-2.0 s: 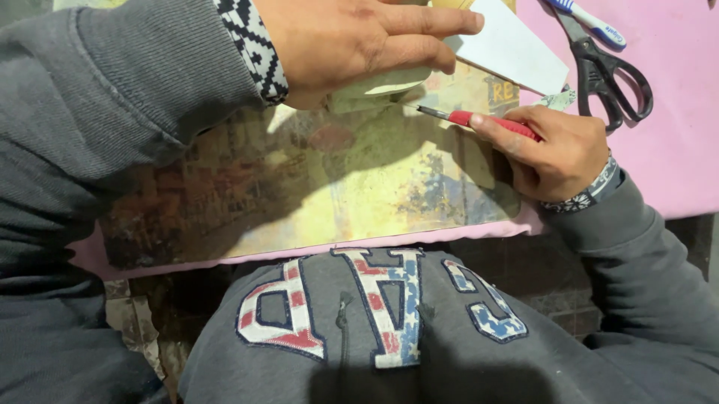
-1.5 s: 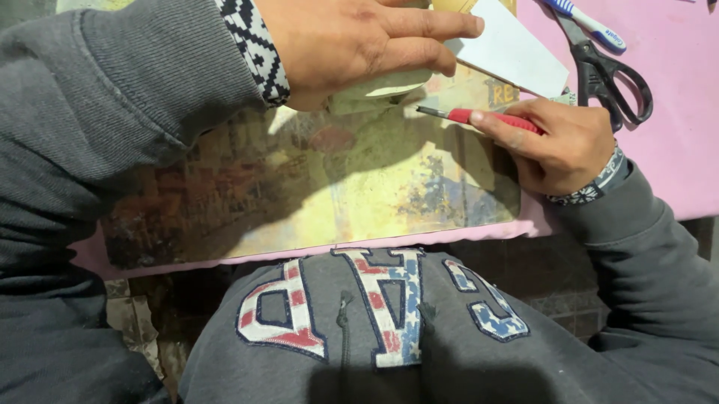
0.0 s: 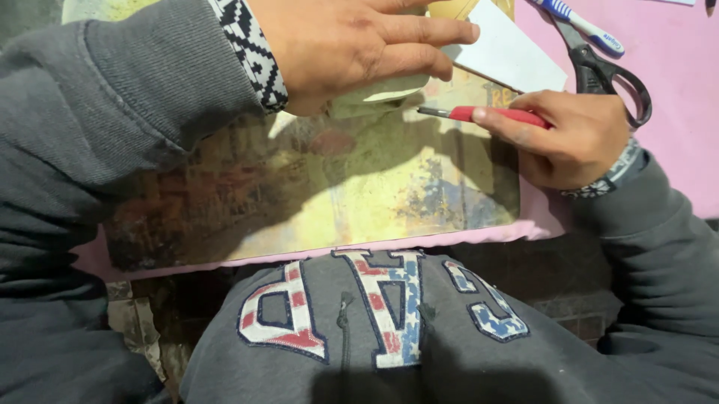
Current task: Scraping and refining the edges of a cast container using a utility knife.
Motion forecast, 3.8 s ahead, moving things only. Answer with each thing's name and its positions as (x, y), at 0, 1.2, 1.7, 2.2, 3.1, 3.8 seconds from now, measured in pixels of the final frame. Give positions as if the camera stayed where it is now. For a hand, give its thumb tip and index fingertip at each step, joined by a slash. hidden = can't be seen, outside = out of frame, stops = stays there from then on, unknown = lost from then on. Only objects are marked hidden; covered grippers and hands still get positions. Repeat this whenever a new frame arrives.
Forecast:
red utility knife: (488, 116) (490, 130) (491, 134) (455, 168) (457, 162) (455, 170)
left hand: (323, 122)/(446, 67) (322, 91)/(448, 64) (322, 114)/(447, 66) (348, 98)/(451, 59) (347, 104)/(456, 59) (335, 113)/(454, 59)
right hand: (519, 133)/(482, 114) (511, 140)/(481, 120) (515, 166)/(479, 131) (477, 217)/(454, 160) (469, 211)/(453, 152) (471, 219)/(454, 156)

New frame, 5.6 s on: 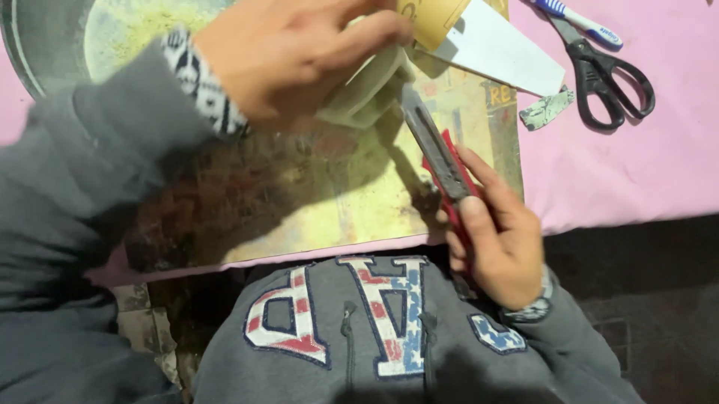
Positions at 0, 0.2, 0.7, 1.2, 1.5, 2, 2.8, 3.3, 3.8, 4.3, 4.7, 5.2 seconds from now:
pale green square cast container: hidden (365, 68) (365, 81) stops
red utility knife: (444, 174) (444, 197) (443, 202) (437, 213) (435, 222) (425, 210) (429, 226) (425, 208) (422, 204) (421, 218) (423, 212) (425, 211)
right hand: (464, 202)/(459, 150) (481, 207)/(456, 160) (476, 204)/(439, 159) (462, 212)/(420, 172) (460, 218)/(417, 179) (450, 215)/(419, 174) (456, 222)/(418, 181) (452, 215)/(417, 177) (450, 213)/(414, 174) (448, 221)/(415, 180) (453, 218)/(422, 176) (454, 216)/(422, 178)

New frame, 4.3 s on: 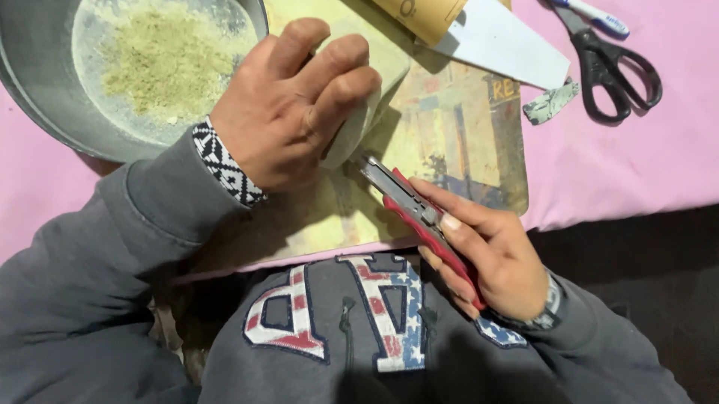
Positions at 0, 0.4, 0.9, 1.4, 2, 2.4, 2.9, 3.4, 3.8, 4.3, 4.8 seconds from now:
pale green square cast container: (355, 86) (355, 87) (359, 90) (331, 91) (167, 15) (148, 5) (264, 121) (309, 136) (303, 141) (311, 148) (301, 144)
red utility knife: (420, 221) (422, 215) (425, 213) (478, 213) (339, 74) (348, 31) (498, 125) (461, 230) (419, 219) (404, 234) (430, 194)
left hand: (342, 117)/(377, 82) (336, 108)/(365, 76) (341, 112)/(372, 81) (333, 135)/(314, 59) (154, 50)/(199, 47) (138, 57)/outside (292, 179)/(177, 89) (295, 204)/(261, 111) (320, 189)/(284, 153) (316, 203)/(306, 182) (304, 187)/(302, 173)
right hand: (447, 223)/(414, 183) (452, 220)/(420, 180) (453, 218)/(421, 181) (529, 214)/(473, 169) (368, 74)/(310, 58) (391, 69)/(348, 29) (542, 142)/(507, 119) (498, 217)/(458, 189) (448, 219)/(409, 191) (435, 233)/(392, 203) (451, 195)/(416, 164)

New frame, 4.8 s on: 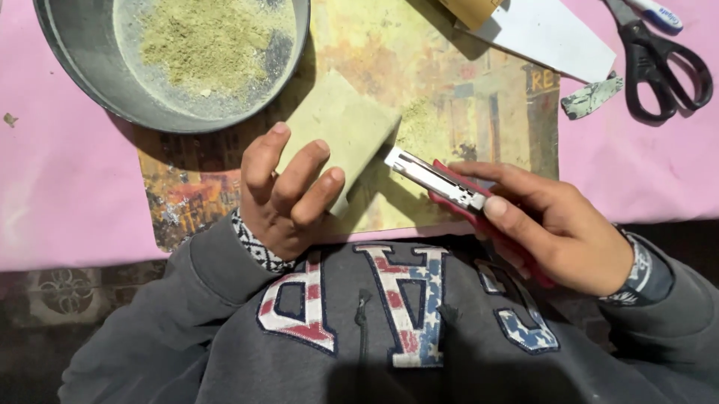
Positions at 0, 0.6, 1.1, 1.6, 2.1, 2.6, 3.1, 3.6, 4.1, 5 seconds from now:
red utility knife: (466, 200) (470, 204) (428, 210) (415, 226) (427, 218) (424, 219) (424, 219) (422, 215) (425, 207) (428, 231)
left hand: (332, 182)/(334, 171) (349, 188)/(317, 154) (356, 203)/(327, 162) (351, 197)/(327, 165) (346, 201)/(329, 159) (350, 204)/(331, 161) (349, 205)/(331, 161) (348, 205)/(331, 161) (346, 203)/(327, 161) (353, 206)/(316, 157)
right hand: (490, 203)/(454, 166) (480, 226)/(454, 203) (422, 222)/(398, 171) (408, 227)/(380, 176) (420, 218)/(392, 167) (414, 223)/(383, 174) (412, 219)/(380, 169) (411, 224)/(383, 171) (410, 222)/(381, 173) (412, 225)/(379, 180)

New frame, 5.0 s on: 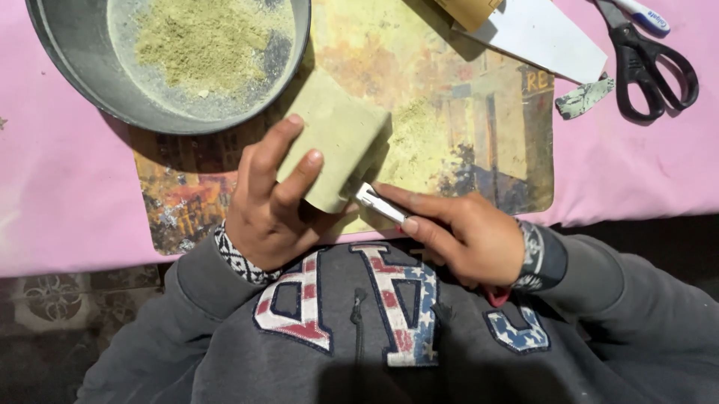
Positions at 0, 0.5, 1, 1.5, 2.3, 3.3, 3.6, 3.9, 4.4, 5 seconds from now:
pale green square cast container: (331, 139) (301, 78) outside (282, 6) (360, 75) (394, 66) (402, 63) (405, 62) (411, 54) (404, 59)
red utility knife: (425, 232) (429, 133) (396, 32) (485, 52) (533, 118) (545, 117) (560, 119) (550, 120) (548, 122) (541, 122)
left hand: (352, 206)/(318, 156) (312, 150)/(280, 94) (276, 21)/outside (291, 82)/outside (321, 89)/(401, 19) unknown
right hand: (409, 226)/(377, 182) (418, 158)/(377, 108) (403, 78)/(354, 29) (490, 92)/(473, 24) (544, 148)/(540, 99) (549, 149)/(552, 96) (569, 142)/(560, 105) (557, 145)/(551, 108) (554, 146)/(544, 112) (545, 145)/(536, 111)

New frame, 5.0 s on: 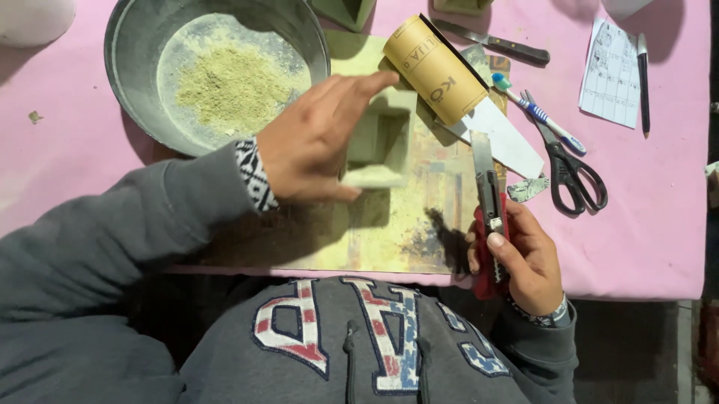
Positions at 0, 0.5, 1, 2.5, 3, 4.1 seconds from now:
pale green square cast container: (375, 137) (333, 203) (330, 206) (322, 199) (338, 190) (342, 195)
red utility knife: (490, 215) (489, 213) (486, 214) (477, 219) (425, 235) (423, 234)
left hand: (365, 197)/(387, 67) (316, 254)/(334, 138) (328, 276)/(302, 147) (304, 232)/(307, 149) (309, 221)/(362, 135) (313, 222)/(369, 148)
right hand: (493, 238)/(485, 204) (490, 236)/(484, 204) (488, 237)/(483, 204) (478, 245)/(477, 205) (439, 254)/(420, 205) (422, 244)/(397, 199)

